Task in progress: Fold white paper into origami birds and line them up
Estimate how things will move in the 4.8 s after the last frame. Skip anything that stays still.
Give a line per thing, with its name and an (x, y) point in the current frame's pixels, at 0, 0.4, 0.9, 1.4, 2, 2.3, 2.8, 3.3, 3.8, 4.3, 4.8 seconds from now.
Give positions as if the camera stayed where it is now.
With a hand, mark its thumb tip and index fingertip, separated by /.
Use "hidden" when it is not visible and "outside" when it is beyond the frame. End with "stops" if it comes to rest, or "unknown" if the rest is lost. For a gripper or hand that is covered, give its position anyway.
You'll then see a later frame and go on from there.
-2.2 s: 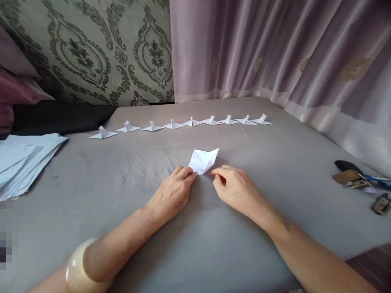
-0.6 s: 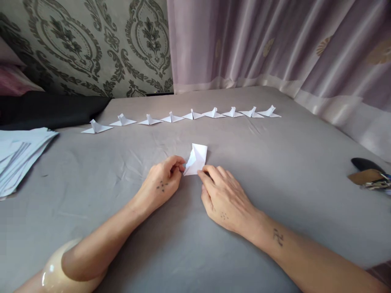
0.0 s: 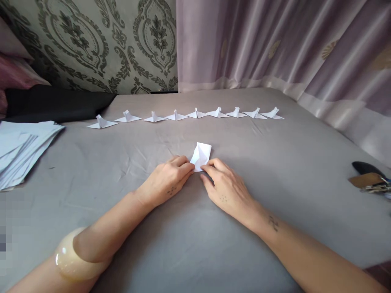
partly folded white origami paper: (200, 157) (201, 157) (202, 156) (202, 157) (202, 156) (202, 157) (200, 156) (202, 157) (203, 161) (191, 164) (194, 165)
left hand: (192, 171)/(194, 172) (193, 172)/(193, 171) (191, 172)/(192, 172) (190, 171)/(190, 169) (184, 170)/(188, 172) (184, 176)/(185, 178) (171, 162)/(175, 168) (181, 166)/(192, 164) (190, 173)/(199, 169) (193, 178)/(195, 179) (203, 186)/(200, 182)
right hand: (204, 175)/(200, 171) (208, 171)/(202, 173) (209, 170)/(204, 174) (209, 169)/(204, 172) (208, 170)/(204, 174) (205, 177)/(202, 176) (201, 182)/(191, 170) (207, 175)/(209, 166) (215, 163)/(210, 160) (220, 167)/(212, 166) (208, 161)/(201, 155)

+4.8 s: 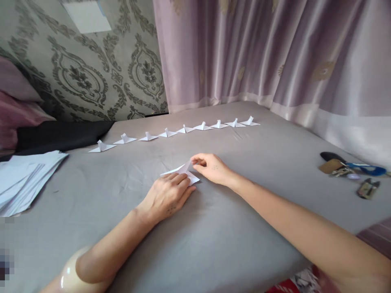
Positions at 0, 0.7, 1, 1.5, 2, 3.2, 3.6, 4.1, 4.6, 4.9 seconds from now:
partly folded white origami paper: (184, 172) (182, 191) (180, 194) (179, 202) (178, 204) (181, 209) (177, 203) (168, 178) (159, 175) (155, 172)
left hand: (192, 188)/(190, 186) (182, 166)/(186, 165) (184, 167)/(185, 171) (186, 171)/(190, 177) (187, 172)/(189, 178) (186, 174)/(189, 176) (184, 167)/(183, 173) (164, 157)/(164, 155) (171, 194)/(174, 191) (173, 187)/(171, 185)
right hand: (196, 167)/(190, 163) (191, 167)/(192, 166) (188, 175)/(190, 175) (190, 169)/(193, 175) (189, 171)/(192, 177) (188, 172)/(193, 175) (193, 161)/(196, 167) (192, 167)/(193, 172) (186, 184)/(173, 178) (177, 186)/(172, 177)

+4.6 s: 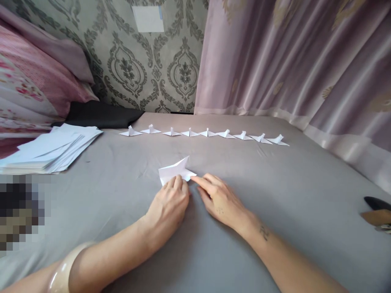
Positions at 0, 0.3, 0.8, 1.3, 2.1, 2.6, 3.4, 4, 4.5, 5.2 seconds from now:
partly folded white origami paper: (177, 172) (174, 168) (176, 168) (176, 169) (186, 172) (186, 170) (190, 169) stops
left hand: (185, 194)/(188, 192) (188, 188)/(186, 185) (183, 183)/(184, 183) (179, 188)/(183, 183) (192, 189)/(195, 192) (197, 184)/(195, 189) (195, 178)/(194, 185) (196, 179)/(194, 186) (196, 179)/(194, 184) (192, 179)/(190, 181)
right hand: (202, 188)/(190, 179) (193, 188)/(188, 177) (199, 183)/(191, 176) (200, 184)/(191, 179) (222, 184)/(212, 187) (211, 188)/(205, 189) (209, 185)/(207, 189) (216, 183)/(211, 183) (215, 191)/(202, 189) (201, 195)/(199, 193)

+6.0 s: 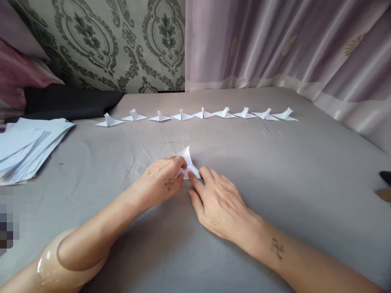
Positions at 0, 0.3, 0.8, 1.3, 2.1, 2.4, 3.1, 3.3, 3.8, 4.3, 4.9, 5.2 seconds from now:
partly folded white origami paper: (186, 162) (188, 166) (199, 159) (195, 161) (190, 162) (188, 163) (187, 161) (187, 160) (186, 163) (191, 164) (197, 161) (194, 160)
left hand: (180, 174)/(185, 170) (182, 175)/(184, 177) (192, 179)/(196, 181) (179, 183)/(182, 181) (178, 177)/(181, 182) (179, 177)/(180, 182) (179, 177)/(179, 184) (180, 177)/(179, 181) (175, 176)/(180, 175) (179, 181)/(193, 181) (179, 181)/(196, 174) (179, 182)/(197, 175)
right hand: (195, 191)/(190, 175) (214, 183)/(213, 191) (207, 181)/(200, 181) (204, 183)/(199, 188) (199, 171)/(204, 183) (198, 170)/(204, 181) (194, 168)/(201, 175) (194, 168)/(200, 174) (195, 169)/(198, 169) (194, 159)/(191, 162) (211, 176)/(201, 171) (208, 181)/(198, 173)

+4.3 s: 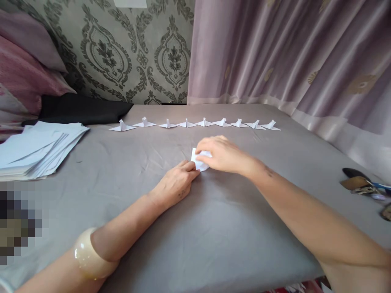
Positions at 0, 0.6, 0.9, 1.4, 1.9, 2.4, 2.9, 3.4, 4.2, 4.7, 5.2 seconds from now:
partly folded white origami paper: (200, 160) (205, 158) (202, 158) (199, 159) (197, 162) (196, 162) (194, 162) (193, 162) (192, 163) (193, 162) (196, 161)
left hand: (190, 174)/(201, 176) (190, 175)/(203, 170) (189, 176)/(204, 171) (189, 180)/(204, 174) (190, 170)/(191, 174) (190, 172)/(188, 177) (187, 170)/(186, 178) (185, 168)/(185, 174) (185, 166)/(185, 172) (184, 164)/(185, 171) (183, 166)/(192, 166)
right hand: (204, 155)/(201, 158) (216, 170)/(208, 167) (214, 174)/(205, 169) (212, 180)/(203, 170) (211, 179)/(203, 174) (210, 181)/(201, 178) (203, 186)/(197, 173) (202, 186)/(195, 177) (202, 191)/(192, 177) (199, 190)/(188, 178) (209, 184)/(198, 177)

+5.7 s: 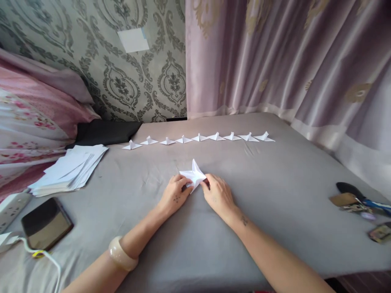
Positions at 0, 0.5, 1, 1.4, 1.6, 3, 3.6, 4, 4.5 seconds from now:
left hand: (192, 186)/(193, 184) (193, 184)/(201, 179) (198, 183)/(200, 186) (196, 185)/(199, 189) (194, 186)/(197, 190) (198, 178)/(198, 185) (198, 178)/(197, 185) (199, 178)/(198, 185) (196, 179)/(196, 182)
right hand: (203, 183)/(203, 183) (211, 169)/(208, 174) (215, 177)/(209, 176) (214, 187)/(206, 185) (214, 189)/(206, 188) (218, 185)/(212, 184) (216, 191)/(205, 183) (217, 190)/(207, 184) (206, 195)/(201, 186)

